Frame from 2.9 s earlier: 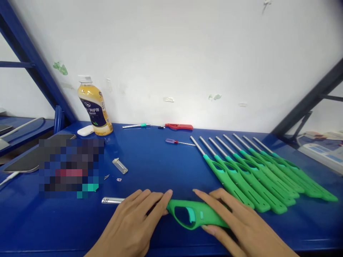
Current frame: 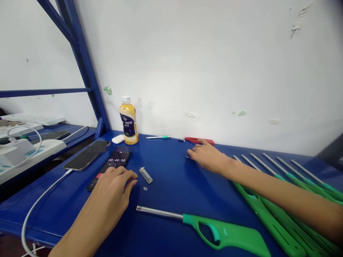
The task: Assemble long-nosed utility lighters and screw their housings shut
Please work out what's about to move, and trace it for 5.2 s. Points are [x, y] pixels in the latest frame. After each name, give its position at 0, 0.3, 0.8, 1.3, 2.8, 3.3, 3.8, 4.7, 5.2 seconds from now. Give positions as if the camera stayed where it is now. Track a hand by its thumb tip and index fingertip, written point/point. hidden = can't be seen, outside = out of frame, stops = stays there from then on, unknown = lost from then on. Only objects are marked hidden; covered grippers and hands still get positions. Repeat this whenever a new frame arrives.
green utility lighter: [208, 230] [208, 230] [208, 230] [205, 221] [203, 228] [203, 228] [199, 228] [194, 227] [189, 230]
purple-handled screwdriver: [192, 157] [195, 151] [219, 182] [258, 233] hidden hidden outside [306, 220] [286, 210]
tiny metal screw: hidden hidden hidden [153, 181] [200, 213] [199, 217] hidden hidden hidden
left hand: [132, 177]/[136, 180] [135, 179]/[135, 183] [138, 174]/[139, 180] [150, 181]/[148, 181] [200, 206]/[198, 214] [202, 210]/[197, 214] unknown
right hand: [193, 164]/[189, 155] [192, 152]/[194, 149] unknown

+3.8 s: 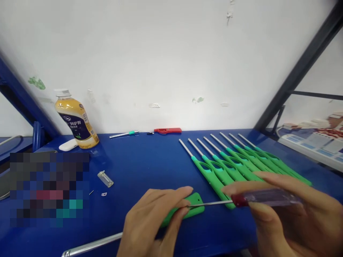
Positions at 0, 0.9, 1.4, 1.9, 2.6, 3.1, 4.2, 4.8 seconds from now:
green utility lighter: [155, 219] [154, 218] [151, 223] [145, 222] [142, 223] stops
purple-handled screwdriver: [240, 200] [214, 187] [205, 184] [191, 181] [192, 183] [193, 183] [195, 186] [192, 185]
right hand: [244, 200]/[258, 181] [215, 185]/[209, 168] [201, 184]/[196, 164] [194, 176]/[183, 161] [196, 179]/[185, 165] [195, 182]/[188, 165] [192, 182]/[184, 168] [197, 181]/[185, 165]

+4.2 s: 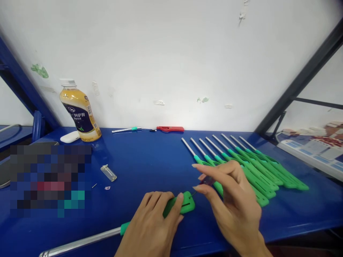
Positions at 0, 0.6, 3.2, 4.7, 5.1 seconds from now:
green utility lighter: [146, 218] [146, 218] [200, 178] stops
purple-handled screwdriver: [204, 183] [201, 182] hidden [164, 192] [164, 192]
left hand: [176, 212]/[183, 196] [176, 212]/[183, 194] [201, 216]/[207, 200] unknown

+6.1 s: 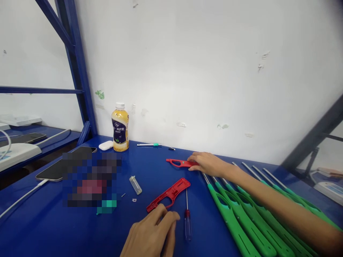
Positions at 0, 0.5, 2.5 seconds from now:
purple-handled screwdriver: [188, 213] [183, 216] [202, 216]
red housing half, ribbed interior: [170, 194] [171, 192] [176, 202]
metal nozzle tube with teal collar and wires: [154, 145] [154, 145] [157, 206]
left hand: [166, 220]/[179, 220] [163, 216]/[173, 203] unknown
right hand: [189, 169]/[187, 161] [186, 235]/[184, 220] [177, 195]/[167, 184]

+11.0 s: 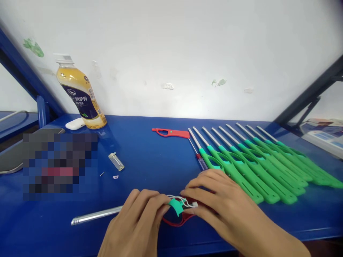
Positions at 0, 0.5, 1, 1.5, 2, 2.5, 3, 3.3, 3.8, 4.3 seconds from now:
red housing half, ribbed interior: [185, 212] [184, 212] [185, 211] [186, 214] [187, 213] [193, 211] [192, 208] [192, 205] stops
metal nozzle tube with teal collar and wires: [122, 209] [120, 209] [120, 209] [119, 209] [120, 208] [122, 206] [128, 201] [130, 199] stops
left hand: [154, 207]/[169, 201] [154, 204]/[169, 200] [155, 202]/[168, 200] [155, 202]/[168, 199] [155, 201]/[166, 198] [152, 206]/[167, 198] [148, 211]/[171, 197] [147, 213]/[171, 197] [149, 201]/[172, 195] [163, 209]/[175, 202]
right hand: [185, 205]/[179, 199] [184, 200]/[181, 205] [184, 197]/[183, 201] [182, 202]/[183, 202] [188, 199]/[183, 203] [197, 214]/[192, 200] [199, 219]/[195, 209] [204, 215]/[193, 214] [208, 211]/[196, 212] [204, 211]/[193, 212]

